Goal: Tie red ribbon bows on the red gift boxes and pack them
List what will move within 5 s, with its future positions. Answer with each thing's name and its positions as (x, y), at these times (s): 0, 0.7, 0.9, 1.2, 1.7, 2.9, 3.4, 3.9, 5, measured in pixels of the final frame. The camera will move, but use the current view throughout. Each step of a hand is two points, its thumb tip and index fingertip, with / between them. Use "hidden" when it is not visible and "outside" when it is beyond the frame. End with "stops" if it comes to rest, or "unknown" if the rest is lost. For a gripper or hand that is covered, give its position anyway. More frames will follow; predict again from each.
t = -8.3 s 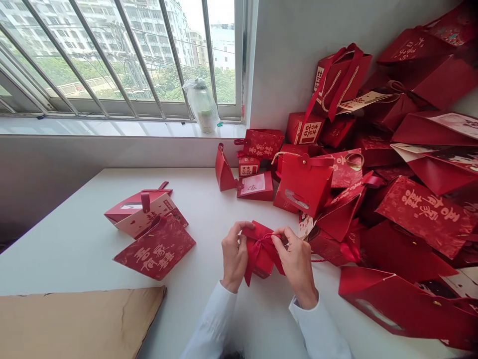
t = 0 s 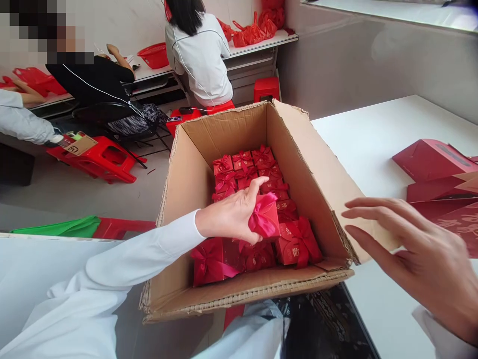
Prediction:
small red gift box with ribbon bow: (263, 216) (263, 253) (255, 249) (255, 249) (259, 250) (260, 253) (267, 259) hidden hidden
left hand: (259, 237)/(272, 184) (267, 271)/(271, 231) (255, 225)/(253, 217) (244, 234)/(246, 234) (221, 241)/(222, 219) (240, 231)/(232, 253) (244, 217)/(226, 231) (403, 243)/(356, 227) unknown
right hand: (363, 230)/(349, 221) (339, 225)/(331, 224) (341, 230)/(330, 228) (342, 230)/(331, 229) (256, 252)/(252, 233) (263, 269)/(250, 236) (276, 237)/(272, 219) outside outside

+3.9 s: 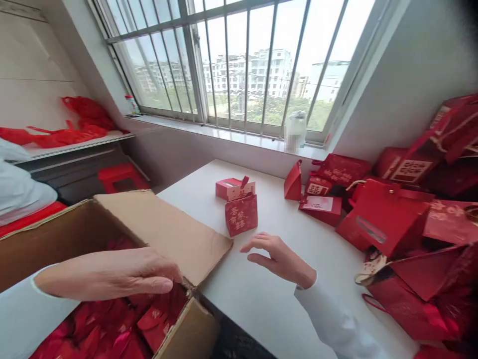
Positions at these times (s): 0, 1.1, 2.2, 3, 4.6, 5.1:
red ribboned gift box with gold characters and cream label: hidden (328, 175) (315, 173) (324, 244) (327, 238) (327, 238)
flat red gift box with pink panel: hidden (318, 196) (318, 196) (319, 206) (322, 200) (322, 200)
left hand: (180, 276)/(175, 279) (316, 188)/(317, 190) (282, 195)/(284, 197) (303, 209)/(299, 201) unknown
right hand: (249, 258)/(242, 257) (296, 253)/(288, 252) (312, 172)/(338, 171) (307, 264)/(354, 256) unknown

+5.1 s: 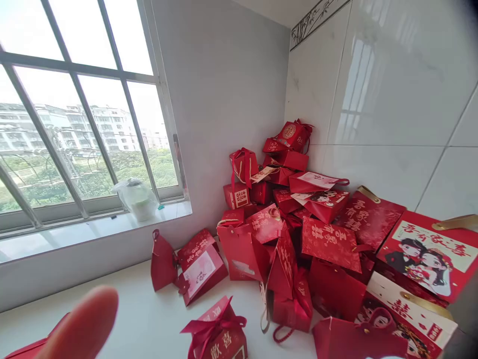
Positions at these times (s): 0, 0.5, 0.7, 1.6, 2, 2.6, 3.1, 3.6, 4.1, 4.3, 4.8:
red ribboned gift box with gold characters and cream label: (220, 337) (220, 337) (220, 337) outside outside outside outside (222, 351) stops

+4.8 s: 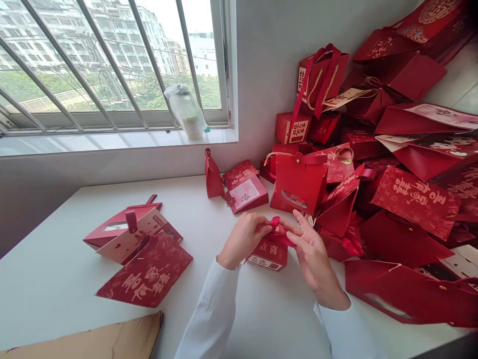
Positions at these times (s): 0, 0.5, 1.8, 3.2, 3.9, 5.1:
left hand: (274, 225)/(272, 239) (255, 225)/(259, 221) (276, 218)/(260, 228) (274, 219)/(266, 216) (272, 229)/(269, 220) (265, 227)/(268, 227)
right hand: (288, 228)/(293, 209) (283, 235)/(283, 226) (292, 245)/(294, 229) (291, 267)/(272, 244) (289, 243)/(281, 241) (274, 224)/(274, 229)

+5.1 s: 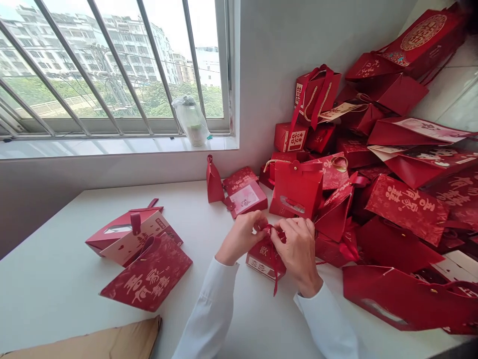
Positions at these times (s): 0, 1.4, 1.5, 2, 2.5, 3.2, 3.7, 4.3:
left hand: (264, 231)/(268, 231) (258, 220)/(256, 230) (260, 219)/(255, 230) (261, 223)/(254, 230) (257, 222)/(258, 229) stops
right hand: (273, 228)/(274, 233) (278, 238)/(278, 244) (280, 238)/(280, 243) (279, 253)/(279, 257) (285, 255)/(281, 246) (278, 252)/(279, 255) (287, 253)/(280, 258) (276, 260)/(266, 252)

